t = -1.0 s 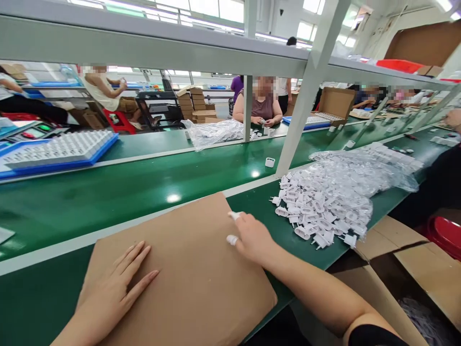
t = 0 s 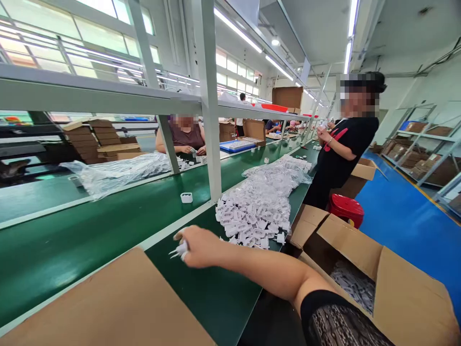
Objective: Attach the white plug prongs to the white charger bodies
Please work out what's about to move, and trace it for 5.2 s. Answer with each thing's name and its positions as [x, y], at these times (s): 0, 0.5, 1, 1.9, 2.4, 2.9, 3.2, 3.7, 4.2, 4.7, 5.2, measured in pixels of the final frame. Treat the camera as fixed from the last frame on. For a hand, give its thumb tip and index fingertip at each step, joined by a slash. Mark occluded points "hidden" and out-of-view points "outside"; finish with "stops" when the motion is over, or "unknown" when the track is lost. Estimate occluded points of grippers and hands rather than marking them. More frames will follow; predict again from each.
white charger body: [187, 198] [187, 198] [187, 198] [106, 243] outside outside outside outside [31, 290] [14, 281] outside
white plug prong cap: [180, 251] [157, 288] [131, 331] [101, 282] outside outside outside outside [32, 278] [7, 274] outside

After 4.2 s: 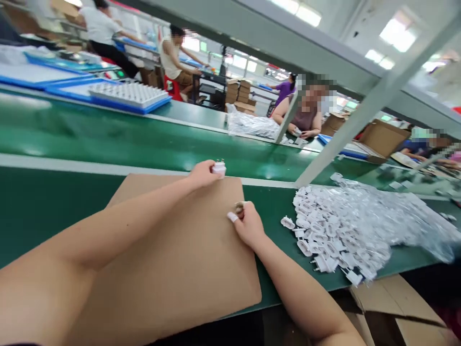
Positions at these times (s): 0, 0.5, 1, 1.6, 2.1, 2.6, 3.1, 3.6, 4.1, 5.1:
white charger body: [218, 170] [206, 160] [168, 152] stops
white plug prong cap: [220, 164] [207, 154] [165, 146] stops
white charger body: hidden hidden [337, 175] [337, 175] [337, 175] [337, 175] [337, 175] [337, 175] [311, 167] [330, 168]
white plug prong cap: [287, 223] [287, 223] [287, 223] [287, 223] [262, 219] [232, 214] [222, 228] [223, 236] [218, 241] [220, 235]
left hand: [222, 176]/[219, 170] [212, 162]/[196, 148] [229, 178]/[225, 180] [228, 178]/[224, 180] [227, 177]/[223, 180] [227, 176]/[223, 179] [238, 166]/[236, 164] [285, 174]/[284, 167] [288, 171]/[287, 167] [305, 179]/[302, 163]
right hand: [231, 213]/[236, 207] [231, 217]/[233, 208] [235, 215]/[234, 214] [236, 212]/[229, 205] [278, 224]/[274, 213] [237, 222]/[228, 218] [216, 229]/[217, 225] [218, 239]/[223, 237] [212, 245]/[215, 241] [218, 238]/[216, 235]

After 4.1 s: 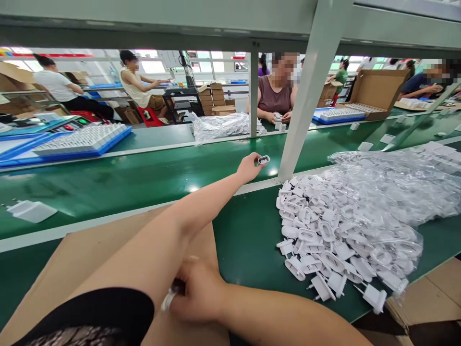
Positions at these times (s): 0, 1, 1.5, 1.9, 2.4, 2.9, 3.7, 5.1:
white charger body: [263, 161] hidden hidden hidden [91, 268] [57, 302] outside [59, 300]
white plug prong cap: [169, 298] [158, 298] [157, 299] [160, 295] [183, 246] [180, 240] [140, 263] [137, 260]
left hand: [264, 166]/[262, 161] [211, 199]/[182, 179] [201, 196]/[172, 181] [193, 193]/[173, 182] [196, 228]/[179, 219] [187, 254]/[186, 241] [185, 254]/[177, 255] [186, 259]/[185, 251]
right hand: [166, 303]/[168, 297] [165, 297]/[160, 294] [163, 299]/[158, 293] [165, 288]/[162, 285] [179, 240]/[197, 234] [190, 232]/[201, 217] [187, 242]/[173, 245] [178, 244]/[181, 234]

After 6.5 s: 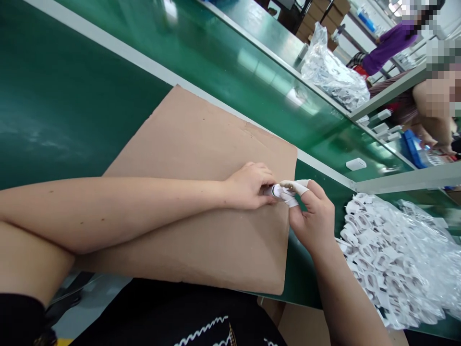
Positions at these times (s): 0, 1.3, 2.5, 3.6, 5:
white charger body: [274, 191] [260, 104] [168, 8] stops
white plug prong cap: [280, 192] [264, 96] hidden hidden hidden
white charger body: [356, 164] [356, 164] [293, 208] [278, 202] [279, 111]
white plug prong cap: hidden [367, 216] [379, 239] [293, 204] [286, 102]
left hand: [276, 201]/[272, 196] [268, 114]/[259, 93] [279, 212]/[280, 201] [277, 211]/[276, 202] [272, 121]/[266, 113]
right hand: [292, 196]/[281, 186] [338, 217]/[336, 203] [333, 213]/[318, 198] [295, 206]/[297, 192] [308, 207]/[304, 198]

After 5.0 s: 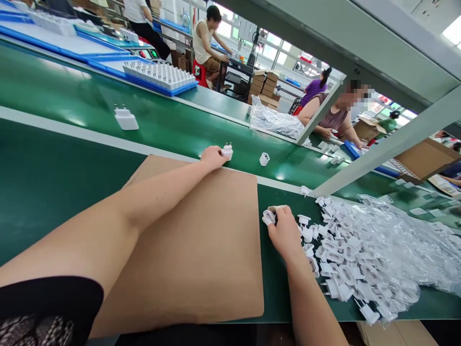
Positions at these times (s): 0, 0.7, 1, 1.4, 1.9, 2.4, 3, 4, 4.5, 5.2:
white charger body: [226, 154] [149, 136] [149, 136] [149, 136] [149, 136] [149, 136] [149, 136] [149, 136] [149, 136] hidden
white plug prong cap: [228, 148] [146, 129] [146, 129] [146, 129] [146, 129] [146, 129] [146, 129] [146, 129] [146, 129] hidden
white charger body: [264, 159] [258, 169] [243, 219] [236, 217] [226, 216] [219, 216] [241, 176] [161, 138] stops
white plug prong cap: [269, 217] [278, 208] [259, 215] [227, 212] [211, 212] [202, 213] [243, 171] [158, 131] stops
white charger body: hidden hidden [314, 178] [314, 178] [314, 178] [314, 178] [314, 178] [276, 169] [245, 219] [244, 219]
white plug prong cap: hidden hidden hidden hidden hidden hidden hidden [284, 221] [266, 219] [255, 218]
left hand: [231, 159]/[225, 155] [260, 173]/[258, 171] [242, 225]/[249, 218] [243, 228]/[246, 220] [243, 226]/[244, 222] [242, 225]/[242, 225] [246, 190]/[244, 183] [278, 172]/[276, 168] [244, 233]/[243, 218] [243, 225]/[241, 223]
right hand: [273, 219]/[269, 212] [274, 208]/[274, 200] [263, 210]/[265, 201] [256, 221]/[256, 210] [247, 218]/[240, 215] [248, 217]/[242, 219] [284, 198]/[285, 188] [293, 220]/[287, 212] [262, 221]/[262, 214] [249, 216]/[239, 209]

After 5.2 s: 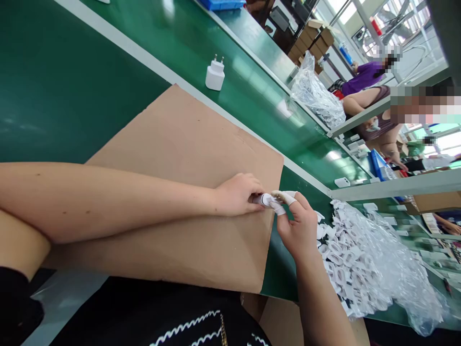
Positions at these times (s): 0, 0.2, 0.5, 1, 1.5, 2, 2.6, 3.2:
white charger body: [261, 199] [260, 199] [259, 198] [263, 135] [238, 110] [214, 86] stops
white plug prong cap: [269, 200] [267, 200] [263, 198] [265, 129] [242, 105] [216, 78] stops
white charger body: [341, 182] [341, 182] [341, 182] [341, 182] [341, 182] [328, 173] [292, 197] [273, 204]
white plug prong cap: hidden hidden hidden [305, 228] [297, 211] [283, 211] [292, 209] [296, 211]
left hand: [267, 208]/[264, 204] [267, 207]/[262, 205] [267, 208]/[264, 203] [278, 147]/[272, 140] [286, 132]/[286, 109] [315, 172]/[313, 164] [266, 184]/[265, 171] [265, 217]/[262, 189]
right hand: [280, 202]/[272, 192] [280, 205]/[271, 193] [280, 207]/[269, 194] [304, 234]/[309, 225] [294, 220]/[292, 205] [276, 221]/[277, 214] [297, 219]/[297, 207] [306, 220]/[301, 213]

